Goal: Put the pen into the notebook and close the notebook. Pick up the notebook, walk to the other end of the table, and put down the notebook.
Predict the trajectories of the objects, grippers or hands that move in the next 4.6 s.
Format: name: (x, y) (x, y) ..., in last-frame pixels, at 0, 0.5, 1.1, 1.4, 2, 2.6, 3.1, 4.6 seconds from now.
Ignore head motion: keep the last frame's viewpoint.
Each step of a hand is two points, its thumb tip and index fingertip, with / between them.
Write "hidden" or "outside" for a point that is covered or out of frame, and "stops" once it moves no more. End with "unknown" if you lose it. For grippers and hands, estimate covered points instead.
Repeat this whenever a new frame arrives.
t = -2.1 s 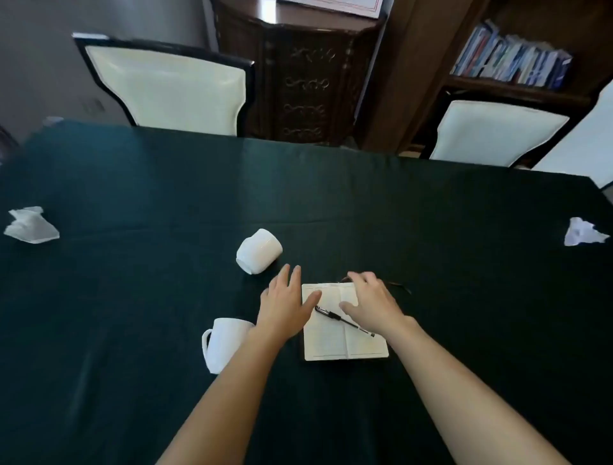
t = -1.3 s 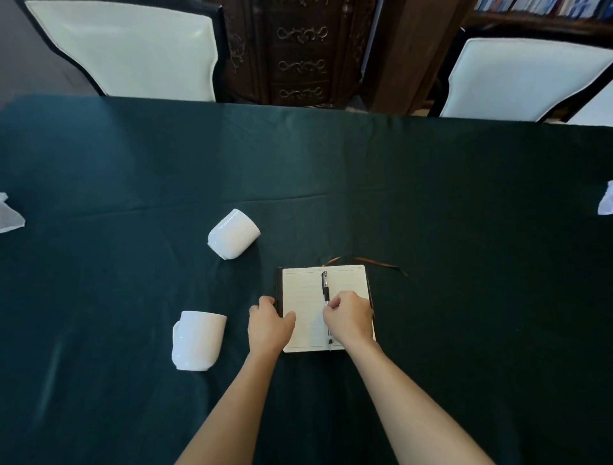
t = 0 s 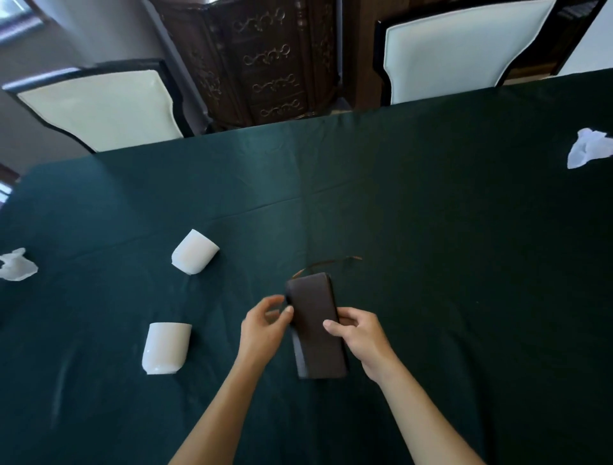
brown notebook: (316, 326) (361, 350) outside outside hidden hidden hidden hidden
left hand: (292, 308)/(287, 300) (320, 276)/(339, 277) outside outside unknown
right hand: (325, 325)/(324, 317) (386, 355)/(380, 337) outside outside unknown

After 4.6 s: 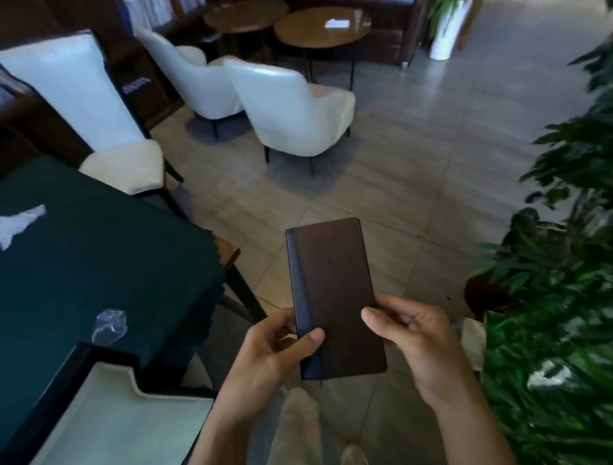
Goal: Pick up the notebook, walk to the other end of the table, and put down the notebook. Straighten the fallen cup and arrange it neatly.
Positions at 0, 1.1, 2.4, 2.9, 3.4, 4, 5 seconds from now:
brown notebook: (336, 298) (150, 208) (168, 247) (158, 249) (158, 249) hidden hidden
left hand: (318, 331)/(321, 316) (155, 223)/(149, 223) (171, 253)/(167, 269) (92, 256)/(87, 273) outside unknown
right hand: (364, 313)/(357, 298) (167, 207)/(162, 196) (184, 244)/(189, 240) (120, 246)/(116, 217) outside unknown

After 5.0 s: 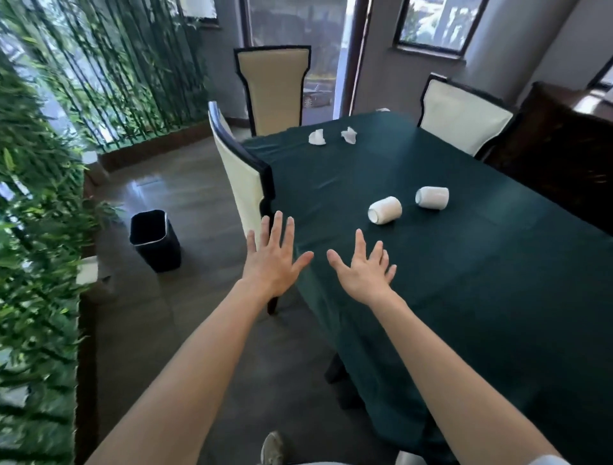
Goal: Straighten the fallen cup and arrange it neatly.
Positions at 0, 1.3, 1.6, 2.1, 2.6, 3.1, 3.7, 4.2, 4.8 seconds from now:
white mug: (385, 210) (385, 210) (387, 209) (387, 218) (371, 212) (362, 224) (356, 225) stops
left hand: (309, 250)/(286, 216) (371, 199)/(360, 202) (379, 193)/(369, 201) (381, 193)/(377, 206) (361, 188)/(360, 203) (351, 204)/(344, 224) (348, 209)/(343, 228) (371, 189)/(357, 202) (415, 172)/(412, 183)
right hand: (330, 250)/(361, 231) (375, 203)/(394, 206) (376, 196)/(401, 208) (374, 192)/(398, 216) (358, 194)/(383, 203) (349, 217)/(371, 210) (344, 220)/(366, 213) (373, 233)/(377, 223) (421, 193)/(434, 208)

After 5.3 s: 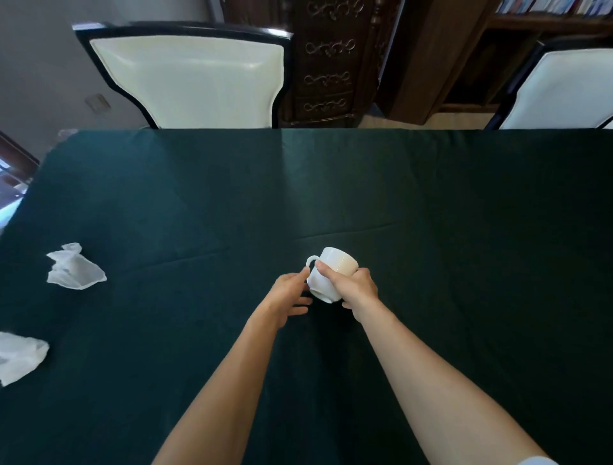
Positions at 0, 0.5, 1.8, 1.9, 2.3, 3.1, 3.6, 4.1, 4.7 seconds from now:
white mug: (331, 274) (336, 292) outside outside outside outside outside outside outside
left hand: (309, 267)/(314, 280) (298, 279)/(305, 286) outside outside outside outside outside outside outside
right hand: (316, 261)/(347, 275) (327, 302)/(347, 276) outside outside outside outside outside outside outside

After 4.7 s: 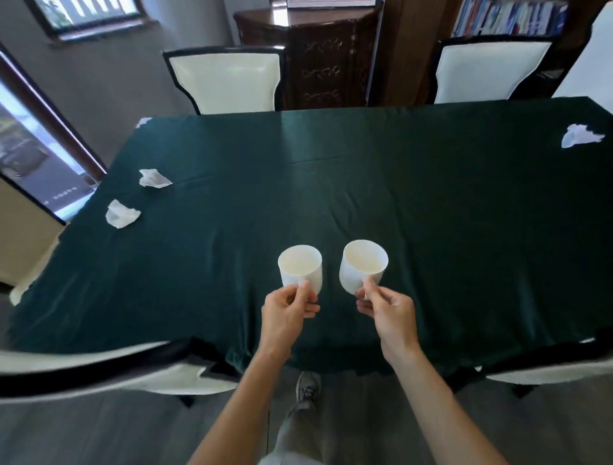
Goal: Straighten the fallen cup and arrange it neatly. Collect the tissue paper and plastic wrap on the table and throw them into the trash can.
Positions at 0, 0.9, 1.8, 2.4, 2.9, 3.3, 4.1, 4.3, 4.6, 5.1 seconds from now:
white mug: (301, 268) outside outside outside (37, 259) (50, 271) (38, 280) stops
white mug: (363, 266) (73, 382) outside (35, 208) (78, 257) (88, 268) (95, 277) stops
left hand: (304, 282)/(316, 301) outside outside outside (20, 267)/(20, 278) (29, 283)/(37, 290) (17, 294)/(22, 308) outside/(1, 290) (23, 224)/(35, 231) (87, 208)/(92, 209)
right hand: (367, 280)/(356, 296) (59, 464)/outside outside (13, 218)/(1, 236) (61, 265)/(51, 276) (69, 278)/(62, 288) (74, 290)/(74, 302) (100, 280)/(92, 283) (114, 231)/(119, 229) (113, 218)/(130, 204)

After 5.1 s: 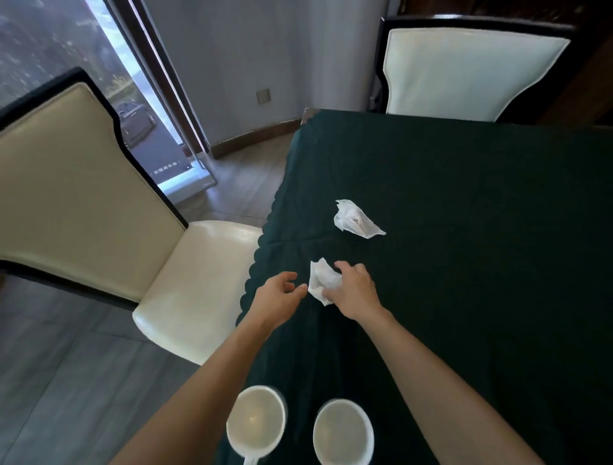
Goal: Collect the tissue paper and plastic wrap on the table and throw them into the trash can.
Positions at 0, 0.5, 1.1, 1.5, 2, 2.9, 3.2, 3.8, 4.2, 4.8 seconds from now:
crumpled white tissue: (324, 281) (322, 270) (305, 271) (453, 349) hidden hidden hidden hidden outside outside
crumpled white tissue: (356, 220) (356, 220) (340, 245) (478, 397) outside hidden hidden hidden outside outside
left hand: (305, 284)/(297, 274) (323, 272)/(326, 272) (310, 281)/(311, 277) (449, 377)/(462, 382) unknown
right hand: (325, 291)/(338, 265) (330, 275)/(325, 266) (360, 244)/(350, 243) (490, 393)/(474, 385) unknown

